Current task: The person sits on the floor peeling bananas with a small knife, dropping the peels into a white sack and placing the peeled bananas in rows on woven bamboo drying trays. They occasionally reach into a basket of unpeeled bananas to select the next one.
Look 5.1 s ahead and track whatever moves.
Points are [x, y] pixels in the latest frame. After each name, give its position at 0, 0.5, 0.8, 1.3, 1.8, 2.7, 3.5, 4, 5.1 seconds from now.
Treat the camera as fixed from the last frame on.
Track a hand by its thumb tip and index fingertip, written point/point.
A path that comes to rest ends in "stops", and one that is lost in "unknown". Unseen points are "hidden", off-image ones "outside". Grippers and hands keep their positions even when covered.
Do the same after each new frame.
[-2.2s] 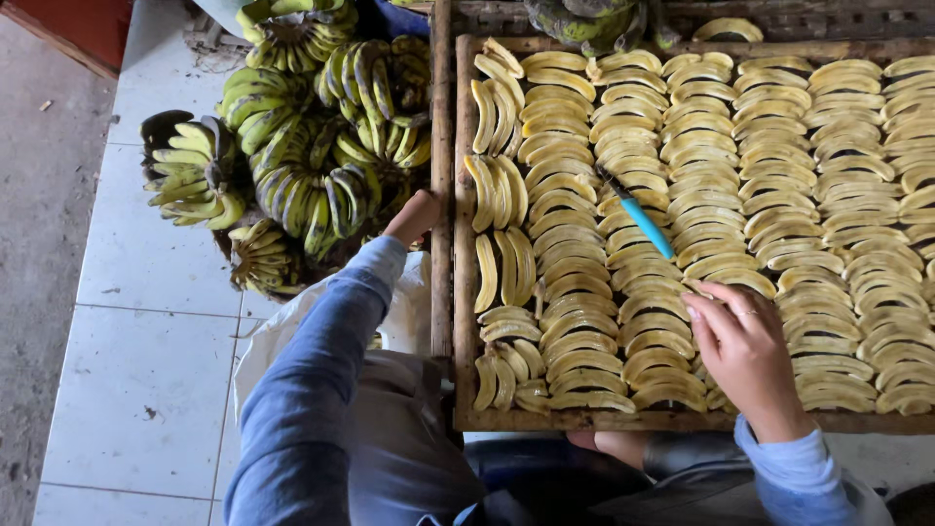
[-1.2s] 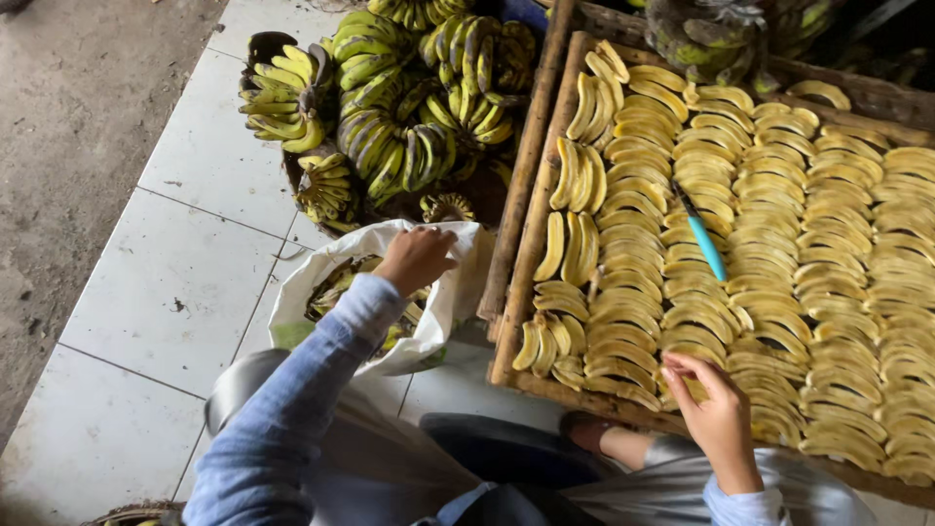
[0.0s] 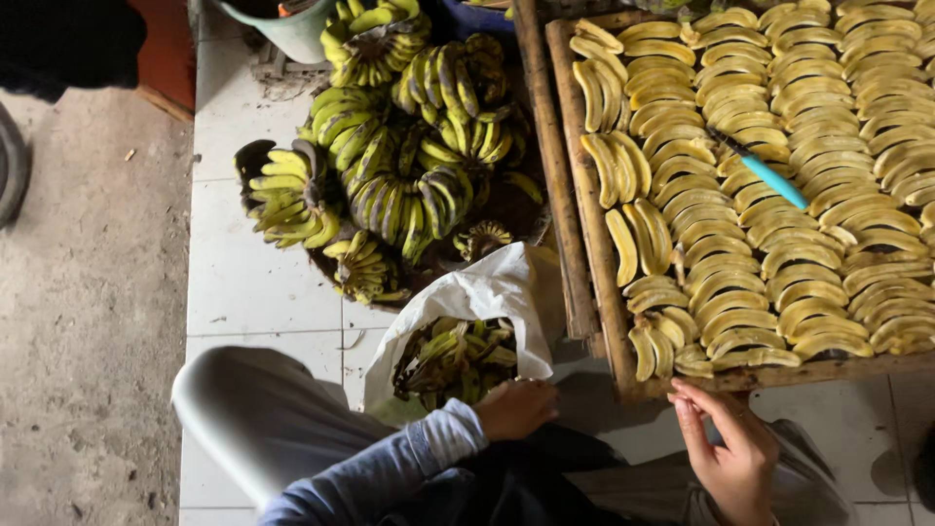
white sack of peels: [460, 343] [459, 357] [450, 359] [475, 364] [470, 356] [441, 377] [455, 359] [453, 367] [490, 365]
small knife with teal handle: [760, 169] [760, 169] [760, 169] [760, 169] [760, 169] [760, 169] [760, 169] [760, 169] [774, 127]
left hand: [555, 417]/[551, 402] [471, 357]/[455, 331] [455, 328]/[423, 294] [443, 327]/[449, 323] [399, 280]/[405, 275] [362, 297]/[388, 289] [454, 453]/[467, 432] [438, 365]/[458, 299] [466, 408]/[498, 356]
right hand: [685, 396]/[687, 380] [576, 350]/[577, 324] [515, 358]/[549, 304] [566, 347]/[565, 350] [604, 335]/[624, 304] [632, 360]/[635, 323] [486, 303]/[483, 285] [511, 318]/[486, 286] [752, 131]/[764, 119]

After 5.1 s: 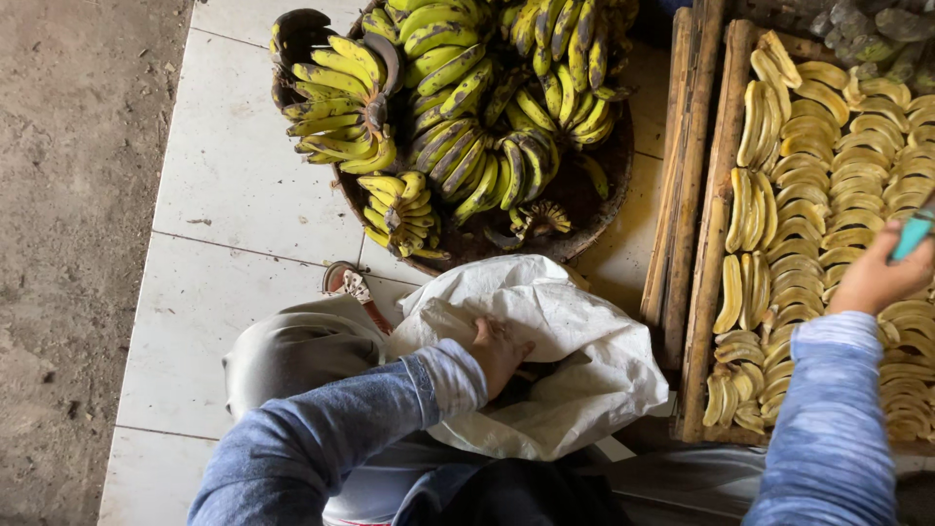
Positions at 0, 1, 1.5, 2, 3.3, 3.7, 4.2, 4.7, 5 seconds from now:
white sack of peels: [529, 358] [492, 343] [513, 368] stops
small knife with teal handle: [916, 229] [488, 244] [580, 230] [627, 213] [577, 101] [607, 134] [667, 196] [584, 362] [572, 320]
dark banana crown stalk: [541, 221] [541, 221] [546, 230] [563, 205] [498, 139] [529, 153] [559, 198] [551, 363] [535, 368]
small yellow-green banana: hidden hidden hidden hidden hidden [512, 202] [488, 251] [489, 244] [516, 288]
left hand: [491, 393]/[531, 347] [512, 387]/[536, 344] [518, 252]/[505, 174] [552, 241]/[543, 190] [457, 111]/[459, 125] [475, 131]/[487, 149] [489, 226]/[486, 181] [497, 217]/[494, 178] [535, 268]/[521, 225]
right hand: [885, 221]/[901, 215] [497, 257]/[497, 234] [554, 235]/[550, 205] [573, 212]/[580, 186] [546, 107]/[548, 114] [570, 146]/[571, 143] [619, 197]/[626, 182] [573, 367]/[574, 340] [546, 338]/[558, 323]

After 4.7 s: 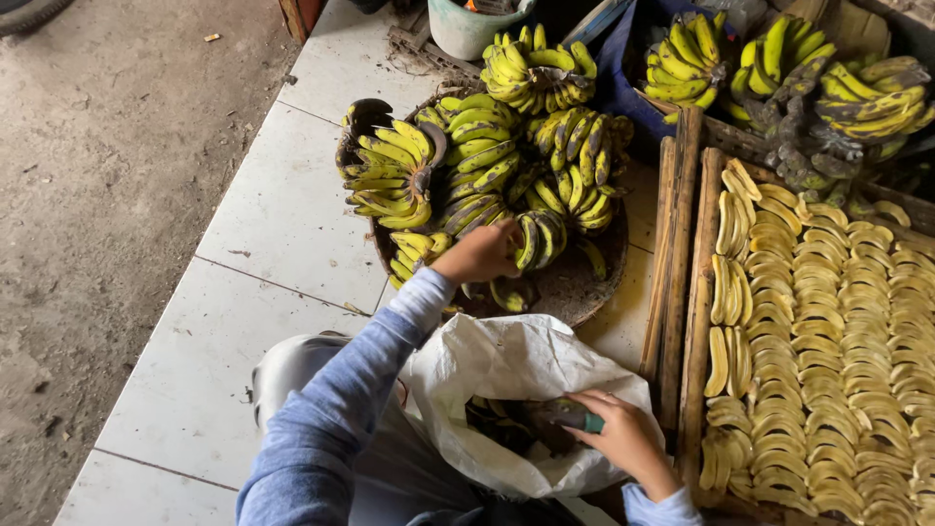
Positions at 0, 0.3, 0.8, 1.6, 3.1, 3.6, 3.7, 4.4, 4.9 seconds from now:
small knife with teal handle: [584, 421] [574, 380] [518, 359] [592, 344] [633, 367] [617, 354] [628, 333] [629, 349] [599, 317]
small yellow-green banana: [507, 295] [527, 338] [521, 324] [535, 298] [549, 299] [572, 320] [577, 315] [571, 315] [583, 284]
small dark-skinned banana: hidden [495, 330] [503, 341] [519, 365] [518, 325] hidden hidden hidden hidden
left hand: [516, 272]/[516, 240] [546, 321]/[535, 283] [535, 308]/[517, 274] [547, 305]/[537, 297] [535, 301]/[529, 306] [571, 328]/[581, 314] [584, 325]/[593, 308] [581, 329]/[581, 301] [587, 299]/[581, 267]
right hand: [574, 421]/[576, 395] [549, 392]/[561, 380] [506, 362]/[525, 356] [587, 332]/[579, 306] [635, 373]/[650, 349] [595, 356]/[604, 332] [606, 325]/[609, 309] [612, 353]/[612, 330] [612, 322]/[606, 288]

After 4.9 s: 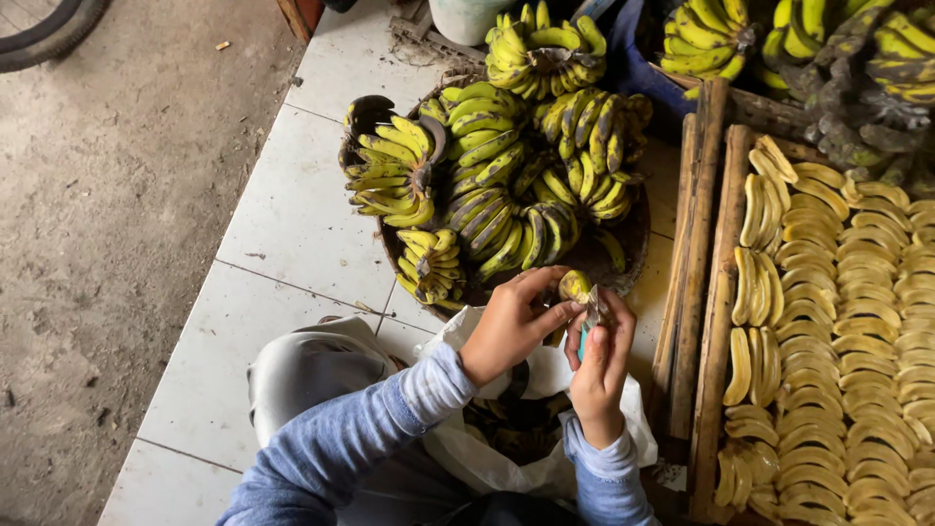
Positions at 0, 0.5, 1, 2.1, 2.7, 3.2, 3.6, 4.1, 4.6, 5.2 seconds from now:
small knife with teal handle: [589, 324] [577, 305] [616, 392] [614, 362] [611, 304] [602, 318] [604, 292] [617, 294] [607, 316] [671, 329]
small yellow-green banana: [573, 289] [552, 284] [538, 313] [546, 289] [566, 292] [563, 295] [570, 283] [587, 281] [581, 282] [606, 274]
left hand: [575, 305]/[571, 270] [548, 298]/[550, 260] [547, 315]/[567, 290] [561, 300]/[569, 277] [567, 307]/[552, 287] [561, 311]/[553, 290] [574, 301]/[556, 284] [588, 273]/[587, 285] [587, 264]/[581, 278] [610, 291]/[619, 284]
right hand: [601, 330]/[598, 292] [584, 314]/[578, 292] [634, 363]/[607, 353] [593, 372]/[593, 374] [577, 314]/[590, 297] [573, 301]/[580, 295] [584, 286]/[583, 286] [607, 289]/[597, 287] [596, 306]/[601, 305] [677, 318]/[651, 323]

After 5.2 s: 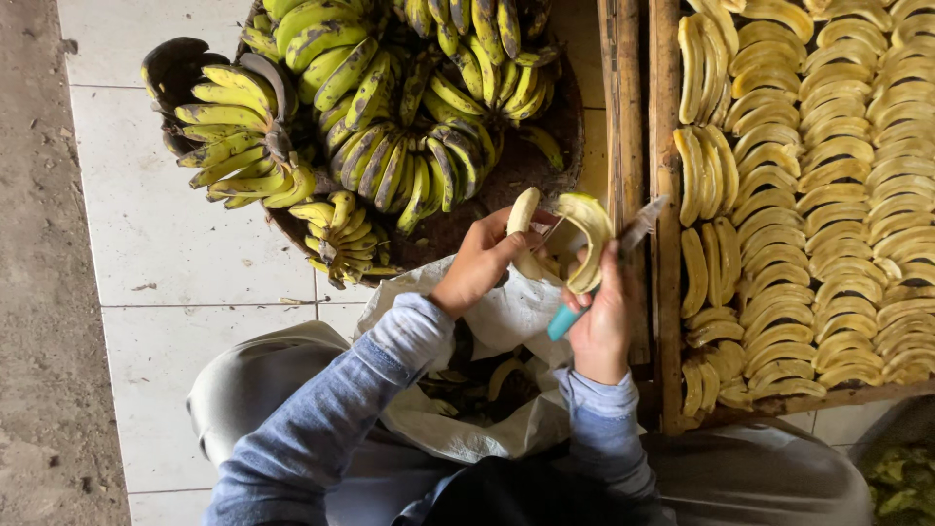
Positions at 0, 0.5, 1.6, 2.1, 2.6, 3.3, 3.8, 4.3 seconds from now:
small knife with teal handle: [611, 263] [554, 364] [768, 372] [723, 362] [767, 348] [724, 350] [568, 412] [607, 373]
small yellow-green banana: [523, 219] [513, 216] [742, 327] [739, 339] stops
small dark-skinned banana: hidden hidden [601, 369] [651, 325] [668, 348] [668, 346] [560, 350] [519, 356]
left hand: [534, 236]/[545, 217] [532, 242]/[527, 228] [591, 287]/[592, 295] [636, 297]/[642, 294] [661, 338]/[656, 323] [670, 345]/[662, 324] [582, 351]/[585, 329] [536, 369]/[545, 341]
right hand: [615, 250]/[589, 259] [529, 366]/[537, 342] [733, 354]/[759, 341] [678, 360]/[691, 336] [730, 386]/[738, 355] [729, 373]/[717, 347] [587, 417]/[585, 398] [618, 391]/[623, 371]

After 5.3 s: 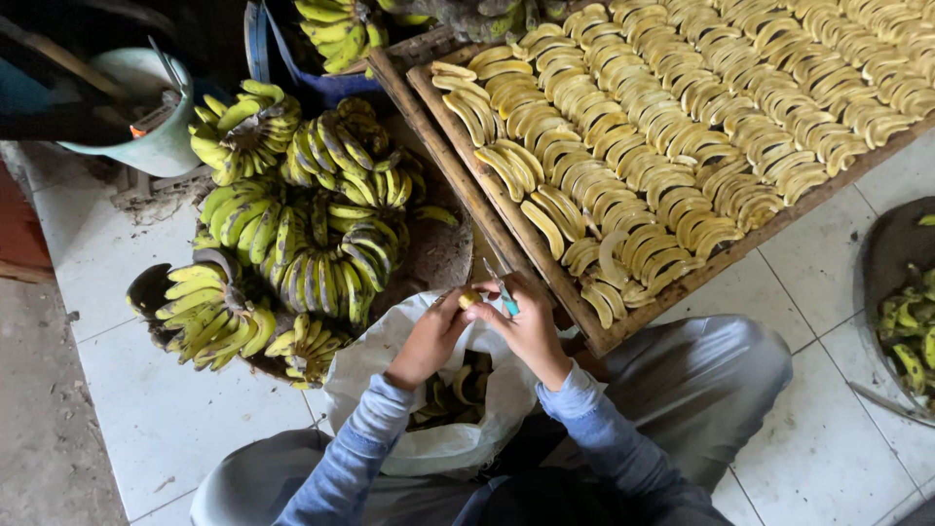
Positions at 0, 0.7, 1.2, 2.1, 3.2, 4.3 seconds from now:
small knife with teal handle: [503, 289] [506, 291] [484, 353] [487, 306] [497, 334] [445, 217]
small dark-skinned banana: [467, 301] [474, 300] [369, 282] [463, 292] [440, 278] [646, 290]
left hand: [472, 312]/[469, 290] [479, 317]/[460, 295] [384, 275]/[371, 258] [465, 294]/[454, 265] [433, 311]/[429, 276] [432, 377]/[433, 340]
right hand: [471, 308]/[478, 284] [493, 283]/[487, 296] [474, 358]/[482, 357] [478, 305]/[481, 299] [483, 341]/[480, 339] [427, 216]/[432, 222]

